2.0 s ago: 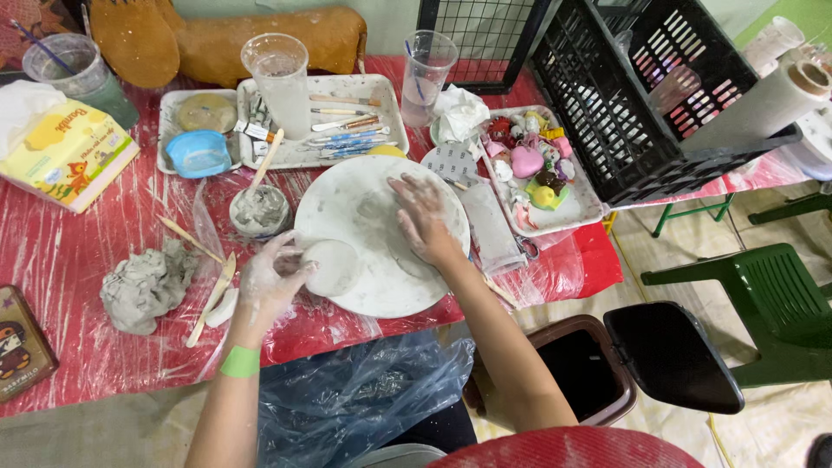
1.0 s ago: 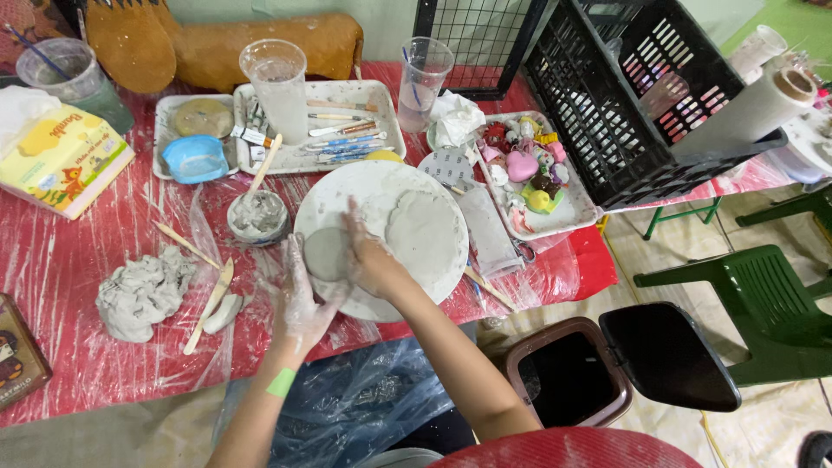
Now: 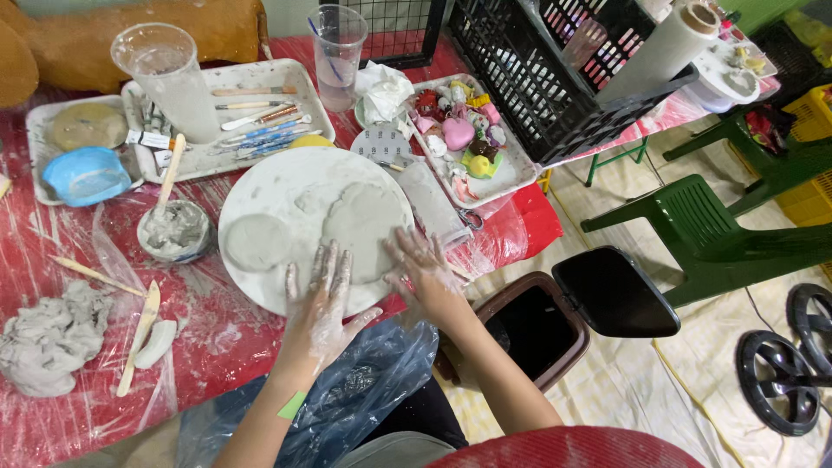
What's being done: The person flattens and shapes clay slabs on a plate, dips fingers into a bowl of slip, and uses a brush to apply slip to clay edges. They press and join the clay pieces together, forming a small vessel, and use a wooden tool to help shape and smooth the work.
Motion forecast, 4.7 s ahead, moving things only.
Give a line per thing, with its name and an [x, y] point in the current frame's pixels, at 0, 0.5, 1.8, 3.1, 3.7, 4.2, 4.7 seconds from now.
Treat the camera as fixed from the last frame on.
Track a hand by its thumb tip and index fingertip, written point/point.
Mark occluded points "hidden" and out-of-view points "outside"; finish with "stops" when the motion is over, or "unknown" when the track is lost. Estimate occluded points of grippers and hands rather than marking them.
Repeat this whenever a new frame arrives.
small round clay disc: [257, 242] [264, 196] [282, 180] stops
large oval clay slab: [364, 231] [345, 259] [329, 261] stops
wooden modeling tool: [459, 272] [459, 272] [449, 257] [288, 292] [324, 307] [380, 283] [417, 249]
left hand: [377, 311]/[342, 252] [364, 310]/[344, 256] [305, 258]/[276, 211] [260, 273]/[255, 237] [260, 273]/[241, 233] stops
right hand: [389, 282]/[386, 244] [382, 290]/[378, 253] [449, 264]/[450, 248] [326, 296]/[300, 274] [364, 307]/[330, 291] [414, 281]/[376, 273] [454, 242]/[420, 239]

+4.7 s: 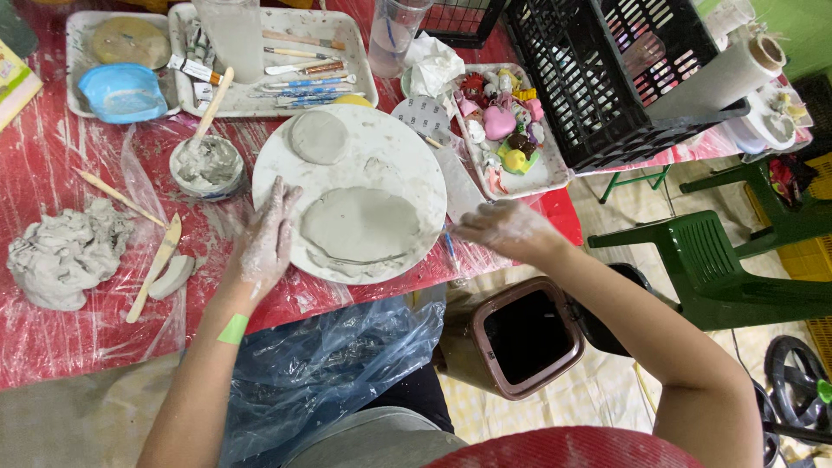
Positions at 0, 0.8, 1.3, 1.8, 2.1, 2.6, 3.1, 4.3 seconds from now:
wooden modeling tool: [462, 229] [428, 202] [437, 204] [440, 203] [444, 207] [440, 204] [439, 195] [425, 277]
left hand: [290, 223]/[278, 177] [348, 276]/[304, 240] [350, 277]/[329, 256] [352, 289]/[336, 262] [337, 289]/[337, 269] [293, 212]/[293, 194] [34, 250]/[16, 235] [350, 284]/[308, 239]
right hand: [484, 231]/[451, 221] [429, 223]/[432, 208] [433, 223]/[439, 210] [436, 224]/[442, 210] [439, 228]/[442, 214] [439, 225]/[441, 212] [437, 215]/[441, 202] [438, 286]/[434, 275]

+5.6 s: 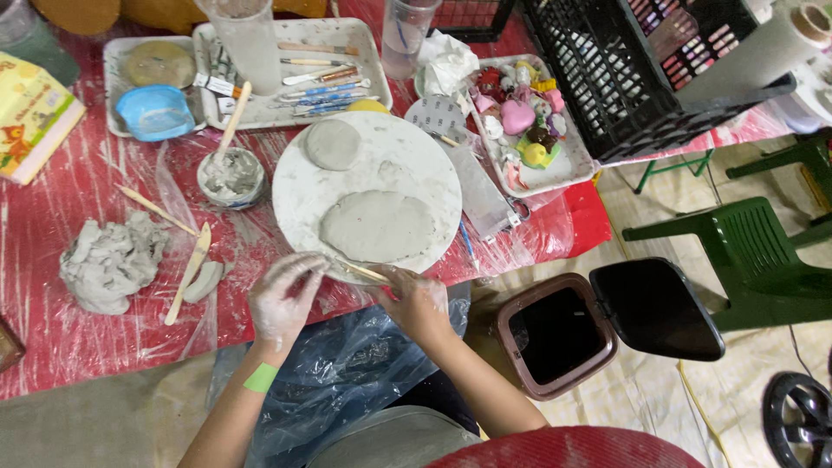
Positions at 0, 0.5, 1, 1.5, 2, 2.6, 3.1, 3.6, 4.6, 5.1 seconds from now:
wooden modeling tool: [372, 274] [337, 253] [49, 240] [331, 211] [328, 215] [338, 196] [360, 192] [394, 182] [409, 185] [432, 195]
left hand: [318, 269]/[317, 258] [108, 260]/[71, 238] [90, 289]/[8, 261] [320, 263]/[284, 225] [340, 270]/[299, 230] [334, 267]/[302, 233] [342, 272]/[307, 237] stops
right hand: [368, 288]/[379, 265] [332, 262]/[332, 244] [48, 244]/[50, 218] [345, 213]/[347, 200] [335, 218]/[335, 203] [338, 202]/[339, 183] [363, 190]/[373, 172] [391, 188]/[409, 174] [412, 183]/[429, 173] [434, 197]/[447, 185]

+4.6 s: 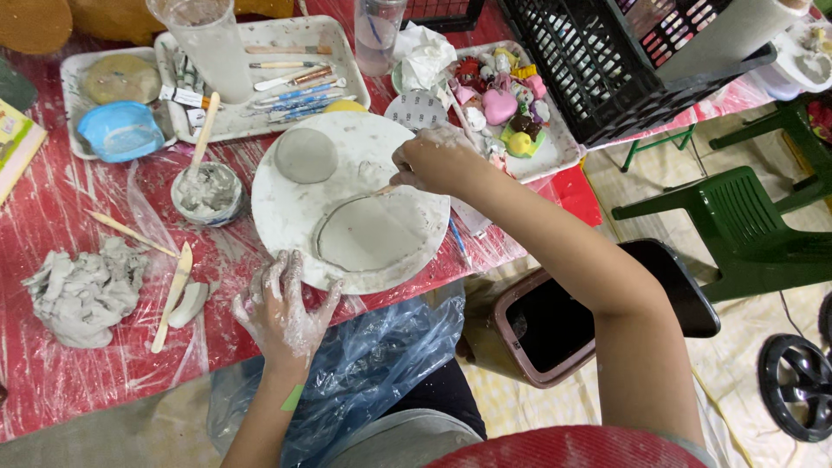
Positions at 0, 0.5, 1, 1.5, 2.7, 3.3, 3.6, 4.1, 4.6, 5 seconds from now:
wooden modeling tool: [394, 187] [418, 196] [443, 215] [440, 181] [377, 183] [320, 197] [285, 194] [280, 195] [380, 153] [431, 215]
left hand: [337, 283]/[295, 256] [337, 283]/[293, 255] [338, 285]/[296, 258] [300, 248]/[291, 217] [278, 236]/[251, 205] [270, 229]/[254, 201] [254, 227]/[223, 193] [223, 223]/[222, 210] [69, 269]/[49, 262] [79, 295]/outside
right hand: [397, 185]/[414, 173] [421, 197]/[433, 184] [444, 215]/[458, 213] [451, 183]/[453, 163] [390, 194]/[376, 181] [341, 193]/[325, 179] [308, 194]/[306, 176] [295, 201]/[296, 181] [381, 159]/[398, 149] [448, 222]/[448, 212]

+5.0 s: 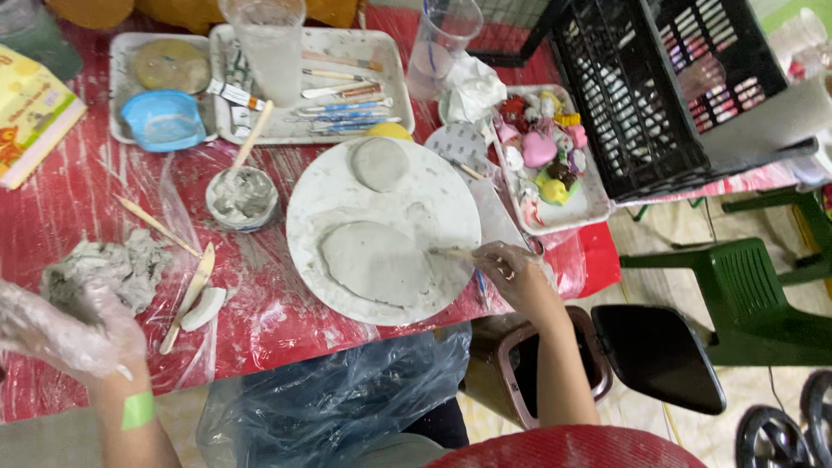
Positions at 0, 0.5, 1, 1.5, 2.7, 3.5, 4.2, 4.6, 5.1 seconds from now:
small round clay disc: [380, 164] [380, 164] [344, 184] [368, 169] [368, 169] [368, 169] [368, 169] [368, 169] [343, 200]
large oval clay slab: [377, 264] [377, 264] [411, 261] [411, 262] [411, 262] [411, 262] [411, 262] [411, 262] [435, 251]
wooden modeling tool: [462, 255] [468, 240] [447, 219] [461, 239] [470, 232] [464, 239] [467, 297] [474, 278] [479, 186]
left hand: [97, 285]/outside [375, 297]/[345, 228] [388, 302]/[369, 237] [396, 312]/[360, 236] [390, 301]/[358, 224] [438, 248]/[450, 232] [449, 221]/[451, 204] [435, 232]/[442, 205] [398, 321]/[398, 250]
right hand: [478, 265]/[478, 255] [484, 255]/[475, 234] [472, 225]/[452, 215] [483, 261]/[470, 240] [485, 237]/[485, 231] [465, 246]/[466, 238] [480, 309]/[482, 301] [486, 289]/[488, 286] [488, 197]/[488, 184]

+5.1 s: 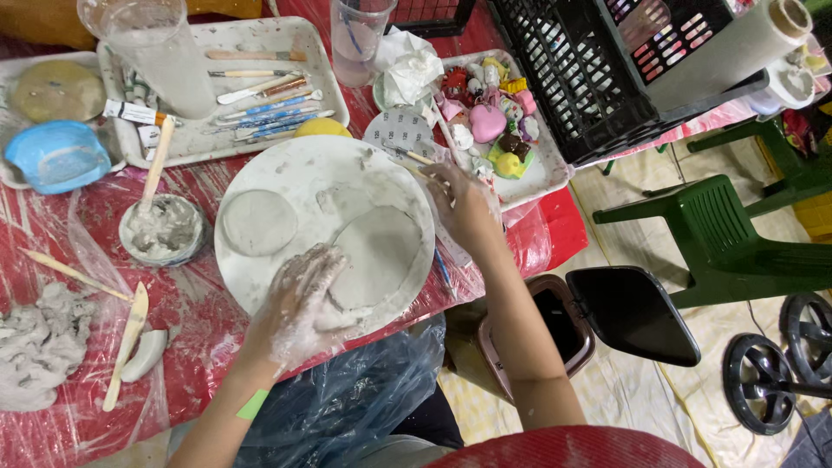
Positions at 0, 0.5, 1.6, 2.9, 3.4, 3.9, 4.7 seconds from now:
small round clay disc: [259, 222] [251, 234] [267, 274] [255, 254] [265, 283] [264, 282] hidden
large oval clay slab: [376, 257] [373, 254] [380, 234] [377, 247] [377, 230] [379, 227] [377, 205]
wooden modeling tool: [421, 175] [396, 328] [420, 290] [412, 165] [398, 289] [405, 286] [415, 283]
left hand: [355, 332]/[341, 260] [362, 352]/[333, 271] [342, 319]/[354, 286] [312, 326]/[332, 295] [344, 322]/[355, 307] [359, 334]/[353, 293] [361, 221]/[352, 221]
right hand: [432, 186]/[430, 172] [413, 343]/[415, 339] [433, 304]/[443, 307] [430, 176]/[432, 172] [417, 302]/[416, 302] [395, 274]/[403, 264] [428, 295]/[440, 298]

